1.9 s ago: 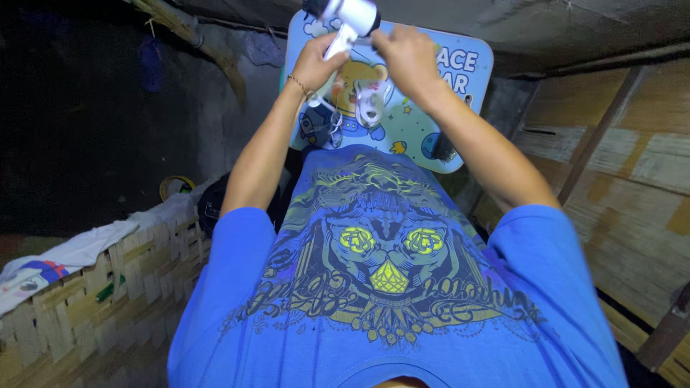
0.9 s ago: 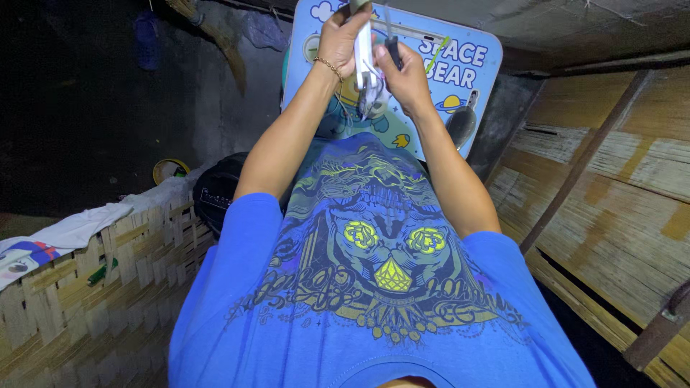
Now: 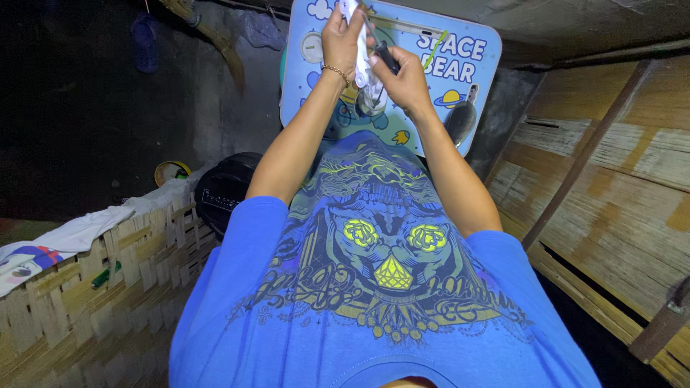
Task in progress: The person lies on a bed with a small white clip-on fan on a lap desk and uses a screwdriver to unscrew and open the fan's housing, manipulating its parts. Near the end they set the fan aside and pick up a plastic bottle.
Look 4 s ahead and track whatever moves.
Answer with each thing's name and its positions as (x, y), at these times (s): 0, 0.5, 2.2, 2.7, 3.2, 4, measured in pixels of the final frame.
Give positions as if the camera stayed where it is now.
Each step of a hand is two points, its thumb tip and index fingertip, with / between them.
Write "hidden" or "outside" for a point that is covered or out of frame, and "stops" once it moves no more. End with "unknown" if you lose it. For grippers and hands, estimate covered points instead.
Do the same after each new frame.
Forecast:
white fan head with arm: (355, 17) (360, 24) hidden hidden hidden (338, 2)
black-handled screwdriver: (382, 51) (390, 58) (381, 90) (389, 90) (424, 72) (436, 26)
white power cable: (372, 95) (374, 93) (376, 88) (377, 89) (395, 81) (408, 46)
right hand: (371, 64)/(375, 64) (374, 74)/(382, 63) (354, 106)/(355, 78) (374, 99)/(379, 82) (403, 58)/(407, 53) (409, 35)/(402, 50)

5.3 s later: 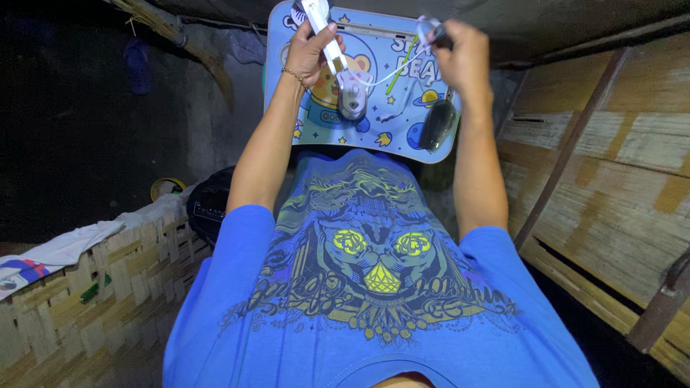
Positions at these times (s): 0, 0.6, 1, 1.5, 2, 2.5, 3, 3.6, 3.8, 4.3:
white fan head with arm: (317, 16) (310, 16) (304, 14) outside outside outside outside outside outside outside
white fan clip base: (351, 96) (351, 96) (351, 96) (351, 96) (351, 96) (351, 96) (351, 96) (377, 43) (376, 39) (374, 39)
black-handled screwdriver: (437, 36) (396, 51) (387, 46) (374, 43) (382, 41) (394, 24) (403, 20) (408, 8) stops
white power cable: (420, 45) (420, 67) (422, 60) (499, 28) stops
left hand: (338, 20)/(336, 12) (325, 19)/(328, 14) (325, 14)/(325, 10) (347, 24)/outside (381, 27)/outside (402, 12)/outside (384, 33)/(388, 9) (400, 59)/(384, 32) (398, 51)/(383, 33) (394, 54)/(379, 34)
right hand: (433, 40)/(434, 32) (391, 58)/(394, 50) (382, 49)/(389, 36) (348, 41)/(351, 49) (355, 47)/(360, 39) (362, 30)/(369, 19) (369, 23)/(376, 15) (373, 16)/(383, 15) (374, 13)/(384, 13) (377, 11)/(383, 24)

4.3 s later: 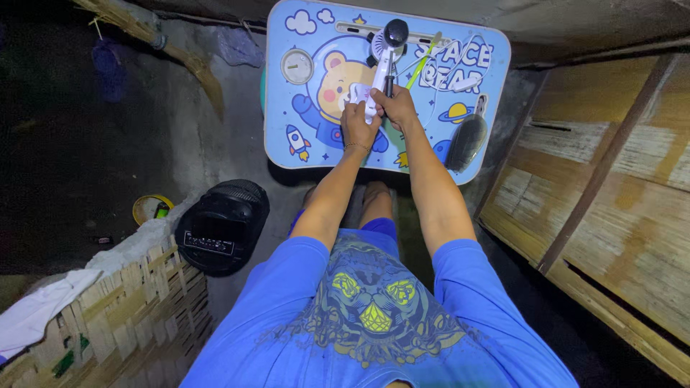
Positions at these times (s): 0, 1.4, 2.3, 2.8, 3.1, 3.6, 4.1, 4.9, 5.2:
white fan head with arm: (389, 46) (404, 45) stops
white fan clip base: (363, 106) (371, 120) stops
black-handled screwdriver: (390, 80) (361, 40) (367, 51) (414, 50) (427, 75) (407, 108) (400, 109) stops
left hand: (380, 111)/(367, 95) (302, 61)/(303, 49) (318, 51)/(316, 48) (383, 26)/(380, 21) (389, 48)/(383, 45) (369, 98)/(369, 91) (373, 101)/(371, 101) stops
right hand: (366, 83)/(371, 91) (347, 32)/(347, 28) (351, 45)/(347, 41) (379, 35)/(379, 19) (402, 57)/(402, 58) (389, 112)/(391, 107) (384, 110)/(385, 105) stops

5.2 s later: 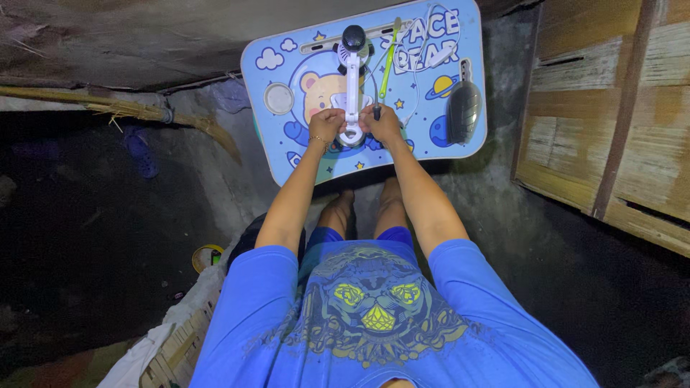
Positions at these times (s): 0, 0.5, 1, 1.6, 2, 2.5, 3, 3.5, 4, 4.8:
white fan head with arm: (354, 51) (356, 50) (356, 50) (356, 48) (351, 42) (343, 36) (336, 46) (332, 17) (346, 21) (360, 24)
white fan clip base: (350, 125) (353, 126) (353, 125) (351, 117) (345, 111) (341, 106) (327, 112) (324, 97) (331, 97) (340, 97)
black-handled screwdriver: (376, 107) (378, 109) (380, 111) (381, 112) (375, 106) (357, 79) (352, 82) (341, 59) (339, 57) (351, 63)
left hand: (348, 108)/(349, 107) (349, 109)/(348, 107) (347, 103)/(349, 105) (367, 120)/(346, 107) (359, 108)/(340, 100) (341, 76)/(322, 70) (309, 87)/(299, 80) (292, 75)/(286, 67) (306, 64)/(304, 57) (320, 65)/(315, 57)
right hand: (357, 110)/(358, 107) (355, 111)/(355, 108) (358, 114)/(356, 108) (359, 115)/(354, 109) (356, 116)/(348, 106) (339, 90)/(328, 76) (350, 93)/(343, 78) (347, 69)/(333, 47) (347, 70)/(339, 49) (359, 75)/(351, 55)

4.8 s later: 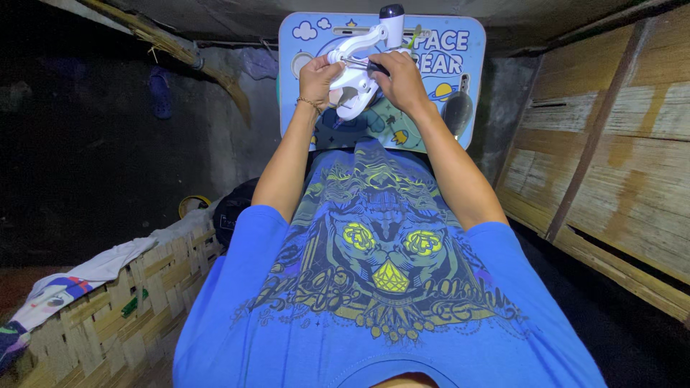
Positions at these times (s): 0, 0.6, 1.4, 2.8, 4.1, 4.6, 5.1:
white fan head with arm: (385, 34) (383, 30) (385, 35) (385, 36) (388, 35) (392, 51) (398, 57)
white fan clip base: (354, 93) (354, 90) (352, 93) (337, 74) (363, 82) (384, 122) (384, 102)
black-handled screwdriver: (370, 65) (364, 66) (365, 71) (390, 83) (405, 74) (402, 71) (410, 75)
left hand: (343, 61)/(340, 54) (346, 60)/(340, 51) (347, 64)/(340, 55) (370, 89)/(366, 74) (388, 101)/(376, 80) (391, 96)/(383, 79) (398, 119)/(386, 73)
right hand: (374, 76)/(371, 58) (375, 79)/(370, 60) (377, 84)/(372, 63) (385, 58)/(375, 64) (392, 65)/(386, 74) (386, 76)/(386, 86) (393, 71)/(392, 85)

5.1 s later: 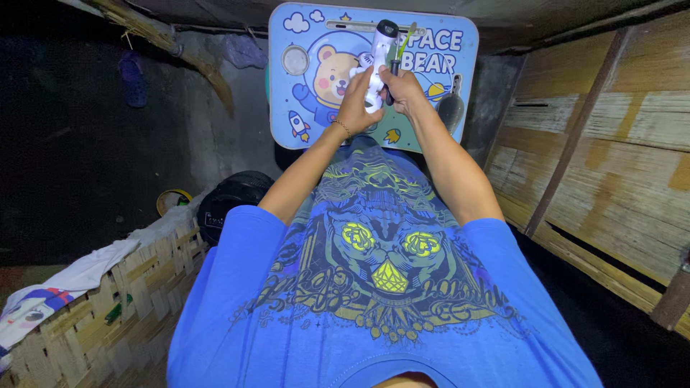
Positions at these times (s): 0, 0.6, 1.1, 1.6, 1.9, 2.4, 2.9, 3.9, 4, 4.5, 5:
white fan head with arm: (383, 46) (406, 87) (431, 103) (432, 116) (414, 101) (407, 94) (414, 99) (369, 88) (368, 86) (351, 73) (329, 36)
white fan clip base: (369, 92) (373, 115) (370, 121) (361, 140) (357, 135) (353, 139) (356, 148) (340, 142) (340, 141) (345, 139) (337, 137)
black-handled screwdriver: (395, 65) (384, 57) (369, 75) (372, 99) (366, 93) (354, 99) (364, 108) (361, 89) (363, 88) (380, 94) (373, 89)
left hand: (383, 109)/(371, 62) (366, 99)/(366, 77) (344, 88)/(365, 86) (347, 106)/(365, 105) (350, 103)/(359, 100) (337, 108)/(347, 104) (340, 113)/(356, 116) (342, 102)/(346, 106) (346, 101)/(348, 105) (356, 102)/(349, 105) (344, 80)/(344, 92)
right hand: (378, 61)/(378, 75) (376, 70)/(374, 52) (368, 91)/(369, 79) (372, 114)/(369, 101) (366, 108)/(354, 90) (355, 112)/(345, 96) (364, 122)/(353, 107) (352, 105)/(349, 102) (351, 99)/(351, 101) (358, 92)/(355, 94) (361, 92)/(348, 79)

